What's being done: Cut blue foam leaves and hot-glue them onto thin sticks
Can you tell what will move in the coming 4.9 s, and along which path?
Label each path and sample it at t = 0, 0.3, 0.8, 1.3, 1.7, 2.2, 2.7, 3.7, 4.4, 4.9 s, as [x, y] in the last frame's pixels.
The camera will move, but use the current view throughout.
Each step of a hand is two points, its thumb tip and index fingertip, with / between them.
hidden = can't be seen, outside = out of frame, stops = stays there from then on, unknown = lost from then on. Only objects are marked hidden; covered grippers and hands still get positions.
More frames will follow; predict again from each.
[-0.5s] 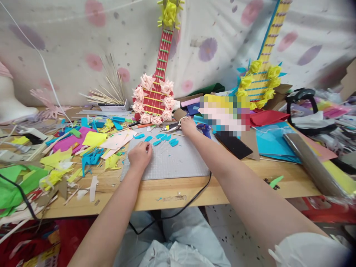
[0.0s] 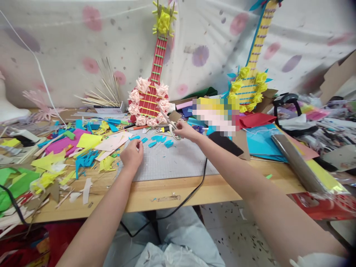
white-handled scissors: [171, 125] [170, 146] [166, 147] [179, 143] [188, 142] [186, 142] [186, 142] [190, 132] [183, 135] [182, 130]
thin wooden stick: hidden [152, 137] [156, 137] [175, 137] hidden hidden hidden [171, 136] [168, 139] [168, 142]
left hand: [141, 144]/[141, 143] [142, 139]/[143, 140] [147, 137]/[148, 138] [168, 139]/[171, 139] [175, 138]/[178, 138] [174, 144]/[176, 143] [174, 144]/[175, 143] [165, 143]/[163, 138] [160, 140]/[161, 139] [166, 145]/[164, 147]
right hand: [174, 132]/[175, 129] [167, 152]/[173, 142] [162, 153]/[169, 144] [172, 142]/[176, 153] [181, 150]/[185, 151] [185, 151]/[185, 151] [184, 150]/[187, 147] [180, 139]/[185, 139] [172, 143]/[175, 142] [171, 134]/[176, 133]

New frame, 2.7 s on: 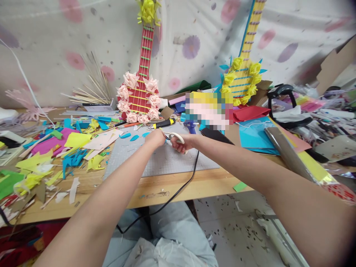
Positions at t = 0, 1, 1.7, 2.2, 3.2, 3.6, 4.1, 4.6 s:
white-handled scissors: [174, 138] [178, 128] [170, 131] [170, 126] [167, 141] [170, 135] [169, 138] [169, 129]
thin wooden stick: hidden [162, 133] [157, 135] [157, 139] [165, 133] [164, 133] [161, 133] [159, 132]
left hand: [164, 140]/[166, 139] [155, 140]/[154, 135] [150, 137]/[150, 136] [154, 142]/[153, 144] [158, 136]/[160, 138] [161, 136]/[162, 137] [160, 138]/[161, 139] [157, 140]/[156, 134]
right hand: [174, 146]/[177, 143] [169, 135]/[174, 135] [160, 139]/[165, 138] [160, 130]/[166, 129] [164, 151]/[167, 148] [169, 143]/[172, 140] [164, 147]/[170, 143] [160, 136]/[164, 136]

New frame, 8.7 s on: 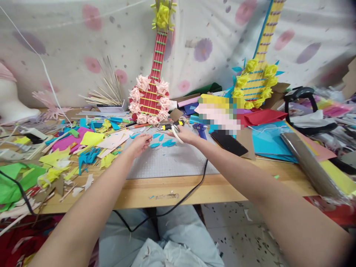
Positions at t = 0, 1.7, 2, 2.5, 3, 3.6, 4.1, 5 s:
white-handled scissors: [175, 132] [171, 137] [170, 139] [171, 140] [171, 146] [171, 134] [159, 134] [121, 119]
right hand: [167, 135]/[173, 133] [164, 147]/[170, 145] [163, 147]/[169, 145] [162, 148]/[168, 145] [163, 152]/[167, 148] [165, 139]/[169, 140] [159, 137]/[161, 137] [163, 131]/[159, 129]

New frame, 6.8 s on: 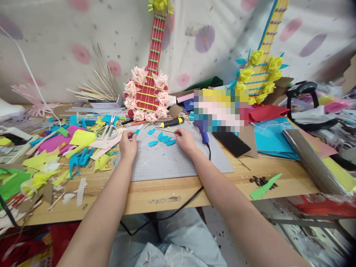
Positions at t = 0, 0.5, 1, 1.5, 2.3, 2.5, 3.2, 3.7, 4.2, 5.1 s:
blue hot glue gun: [204, 133] [204, 133] [201, 126] [179, 123] [174, 134] [167, 136] [160, 140] stops
blue foam leaf: [137, 133] [135, 138] [138, 140] [138, 141] [142, 141] stops
left hand: [135, 134]/[133, 133] [136, 141]/[131, 136] [140, 143]/[139, 136] [140, 142]/[138, 140] [143, 142]/[140, 141] [142, 141]/[136, 138] stops
right hand: [177, 135]/[173, 134] [188, 140]/[191, 144] [197, 131]/[200, 132] [176, 130]/[176, 127] [170, 138]/[170, 138] [164, 141]/[165, 140] [156, 145]/[158, 142] stops

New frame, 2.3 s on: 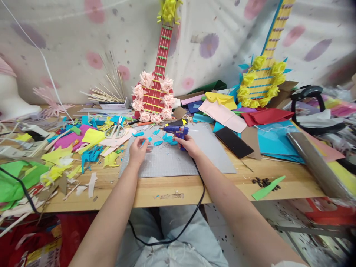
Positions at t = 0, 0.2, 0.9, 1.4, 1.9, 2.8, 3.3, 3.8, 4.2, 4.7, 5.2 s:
blue hot glue gun: [179, 133] [172, 136] [165, 139] [164, 139] [164, 140] [164, 139] [197, 126] [200, 131] stops
short thin wooden stick: [158, 129] [158, 129] [158, 129] [158, 129] [158, 129] [158, 129] [158, 129] hidden hidden hidden [162, 137]
left hand: [149, 141]/[146, 140] [148, 141]/[143, 137] [147, 139]/[143, 138] [147, 139]/[143, 138] [147, 140]/[143, 138] [147, 140]/[144, 138] [146, 140]/[143, 137] [144, 139]/[140, 137] [144, 139]/[140, 137] [144, 140]/[140, 137] [150, 142]/[145, 135]
right hand: [174, 138]/[175, 138] [169, 140]/[170, 140] [161, 144]/[163, 141] [160, 144]/[162, 141] [160, 145]/[162, 141] [161, 144]/[162, 141] [191, 129]/[194, 131] [201, 126]/[213, 118] [169, 135]/[167, 136] [160, 137]/[159, 132] [163, 138]/[164, 137]

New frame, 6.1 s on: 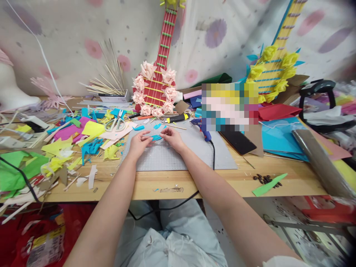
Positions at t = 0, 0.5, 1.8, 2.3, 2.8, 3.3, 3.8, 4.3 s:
blue foam leaf: [155, 137] [155, 137] [156, 136] [158, 133] [144, 132] [149, 141] stops
short thin wooden stick: [159, 134] [159, 134] [159, 133] [163, 131] [150, 133] [152, 147] stops
left hand: [154, 138]/[151, 132] [154, 137]/[151, 131] [155, 135]/[154, 130] [153, 133]/[150, 129] [143, 132]/[141, 126] [149, 136]/[152, 128] [137, 125]/[140, 121] [139, 127]/[141, 125]
right hand: [159, 135]/[162, 133] [159, 134]/[162, 133] [159, 134]/[164, 133] [164, 130]/[169, 130] [172, 126]/[175, 128] [174, 133]/[173, 133] [176, 134]/[174, 134] [182, 128]/[180, 129]

